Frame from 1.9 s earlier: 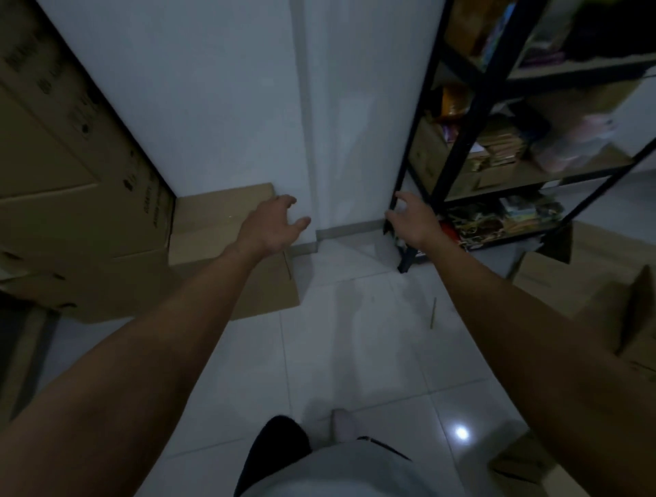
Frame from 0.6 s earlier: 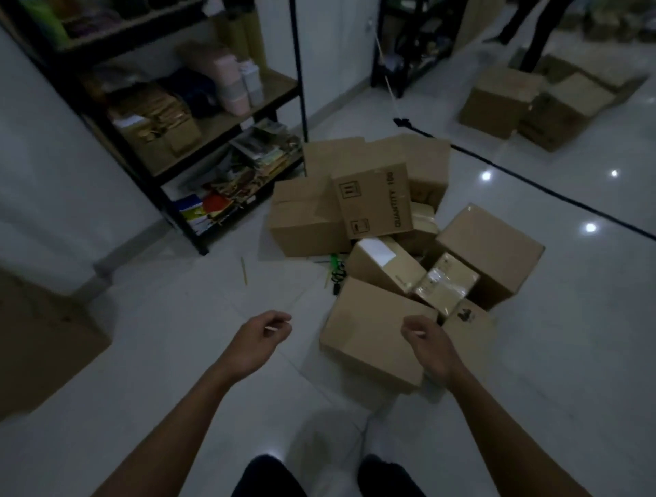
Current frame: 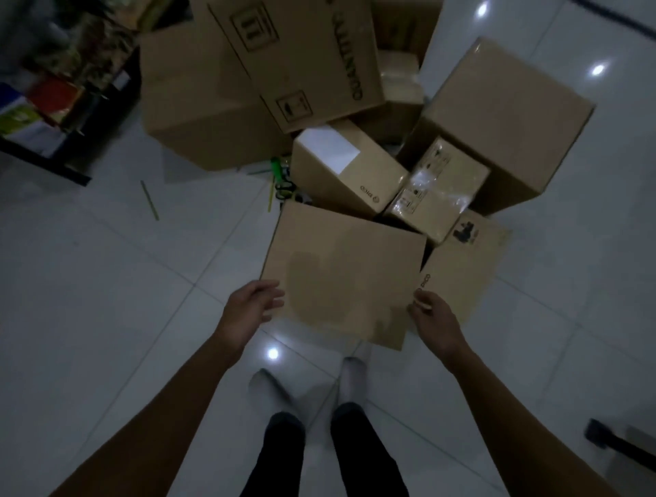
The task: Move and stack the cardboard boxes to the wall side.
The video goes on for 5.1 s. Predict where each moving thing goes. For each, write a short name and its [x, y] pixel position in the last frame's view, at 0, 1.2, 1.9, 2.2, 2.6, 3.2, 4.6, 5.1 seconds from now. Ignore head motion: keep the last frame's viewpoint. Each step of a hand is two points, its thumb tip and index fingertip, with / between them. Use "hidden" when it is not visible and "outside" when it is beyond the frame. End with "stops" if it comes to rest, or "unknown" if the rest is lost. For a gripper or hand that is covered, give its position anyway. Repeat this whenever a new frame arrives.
plain taped cardboard box: [343, 275] [326, 286] outside outside outside outside outside outside
left hand: [273, 290]/[279, 286] [213, 296]/[218, 287] unknown
right hand: [409, 304]/[414, 294] [427, 281]/[428, 265] [231, 202]/outside unknown

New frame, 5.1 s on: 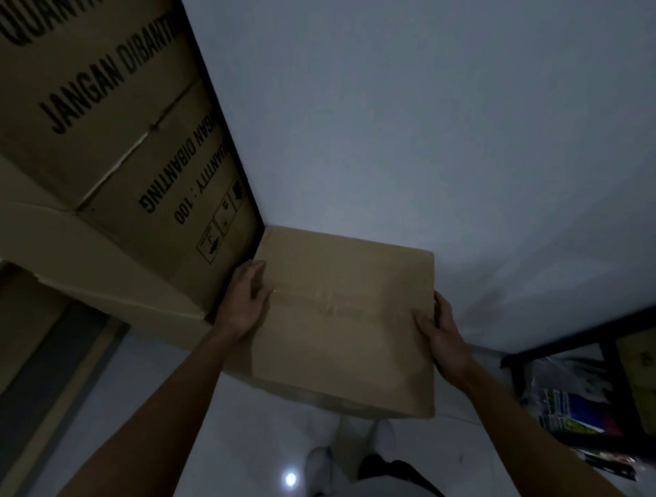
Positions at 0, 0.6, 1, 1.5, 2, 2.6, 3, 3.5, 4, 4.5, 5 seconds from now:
plain taped cardboard box: [336, 318] [335, 313] [330, 313] [321, 311] [321, 309] [309, 316] stops
left hand: [268, 285]/[264, 264] [286, 375]/[273, 316] [271, 396]/[270, 312] [262, 387]/[273, 317] [263, 385]/[279, 318] [372, 434]/[369, 374] outside outside outside outside outside
right hand: [416, 309]/[429, 289] [415, 322]/[428, 313] [372, 403]/[424, 336] [363, 407]/[414, 332] [365, 402]/[413, 327] [456, 473]/[483, 440] outside outside unknown

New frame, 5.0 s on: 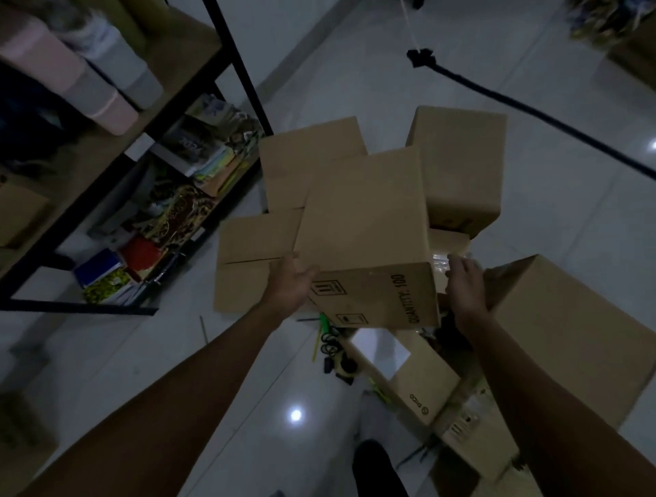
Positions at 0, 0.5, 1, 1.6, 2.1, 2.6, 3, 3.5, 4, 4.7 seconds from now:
cardboard box printed QUANTITY 100: [364, 234] [361, 232] [353, 245] [351, 232] [318, 231] [224, 236] outside hidden hidden hidden
left hand: [318, 261]/[298, 252] [313, 260]/[289, 251] [332, 286]/[296, 279] [308, 265]/[274, 252] [252, 264]/[263, 269] [146, 310]/[142, 296] outside unknown
right hand: [453, 256]/[442, 260] [429, 259]/[418, 270] [401, 277]/[434, 278] [426, 238]/[446, 233] [407, 198]/[413, 192] [356, 206]/[368, 193] outside/[163, 405] unknown

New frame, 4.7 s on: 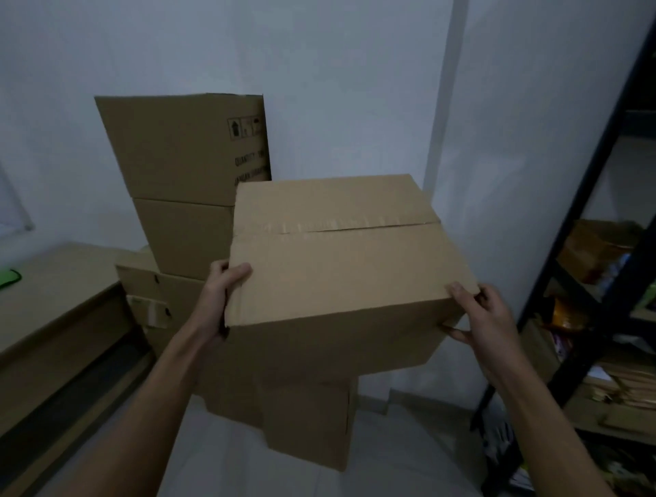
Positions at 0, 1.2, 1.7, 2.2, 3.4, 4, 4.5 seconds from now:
cardboard box printed QUANTITY 100: [343, 272] [274, 225] [267, 220] [264, 223] [323, 331] stops
left hand: [253, 264]/[246, 266] [249, 217]/[248, 216] [255, 236]/[248, 221] [257, 235]/[249, 223] outside outside outside
right hand: [453, 284]/[454, 283] [348, 233]/[361, 244] [340, 231]/[352, 240] [338, 229]/[354, 239] outside unknown

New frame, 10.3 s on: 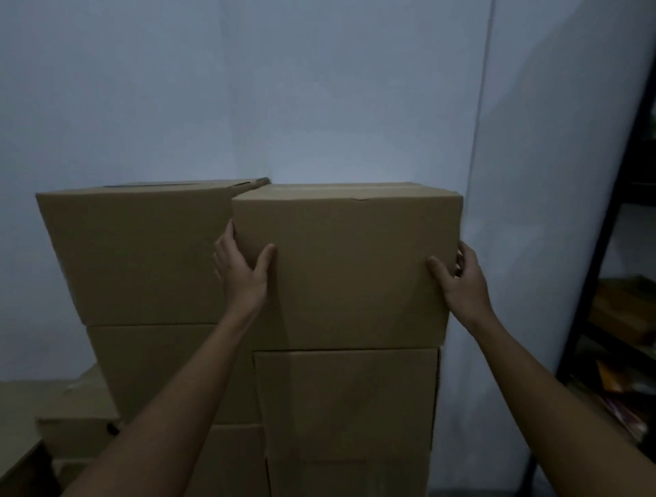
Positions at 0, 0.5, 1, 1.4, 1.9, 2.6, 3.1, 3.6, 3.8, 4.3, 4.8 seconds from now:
left hand: [271, 246]/[232, 224] [340, 382]/[334, 349] outside unknown
right hand: [431, 257]/[452, 241] [588, 432]/[607, 409] unknown

